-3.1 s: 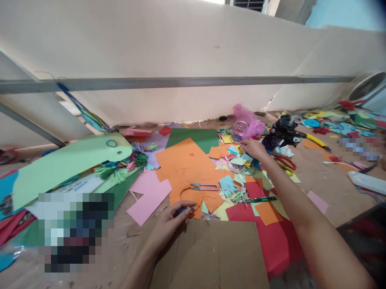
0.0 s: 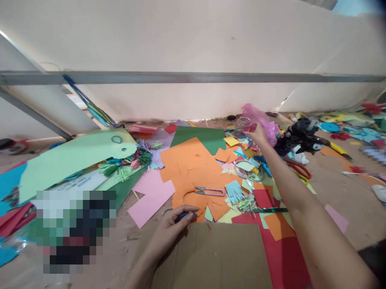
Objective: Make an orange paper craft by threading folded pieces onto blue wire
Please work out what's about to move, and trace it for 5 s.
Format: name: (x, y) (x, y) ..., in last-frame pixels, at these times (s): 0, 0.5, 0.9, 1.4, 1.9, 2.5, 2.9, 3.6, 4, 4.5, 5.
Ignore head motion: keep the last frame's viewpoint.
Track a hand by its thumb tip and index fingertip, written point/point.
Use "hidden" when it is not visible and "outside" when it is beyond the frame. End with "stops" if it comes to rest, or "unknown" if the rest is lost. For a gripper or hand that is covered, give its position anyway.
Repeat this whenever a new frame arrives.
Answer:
dark green paper sheet: (200, 136) (200, 136) (200, 136) (200, 136) (188, 136) (174, 137) stops
small yellow paper square: (231, 141) (231, 141) (231, 141) (229, 140) (225, 143) (221, 146) stops
pale wire coil: (242, 169) (244, 168) (259, 151) hidden hidden hidden hidden hidden hidden hidden hidden
left hand: (194, 213)/(196, 211) (194, 213)/(196, 209) (194, 213)/(196, 209) (194, 213)/(197, 210) (195, 213)/(198, 211) (196, 214)/(198, 212) (195, 213)/(198, 211) (195, 212)/(198, 211) (194, 213)/(198, 211) (194, 213)/(198, 211) (188, 209)/(193, 201)
right hand: (244, 132)/(251, 124) (246, 162)/(245, 162) (262, 147)/(260, 146) (227, 143)/(225, 137) (207, 139)/(209, 135) (197, 147)/(195, 144) (216, 136)/(216, 135) (215, 137)/(214, 134) (215, 136)/(212, 135) (211, 138)/(209, 139) (214, 141)/(217, 142)

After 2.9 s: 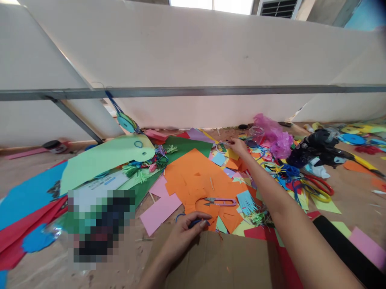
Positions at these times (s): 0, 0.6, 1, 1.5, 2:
left hand: (208, 219)/(210, 219) (208, 219)/(210, 219) (207, 220)/(210, 219) (207, 219)/(210, 218) (201, 215)/(206, 208)

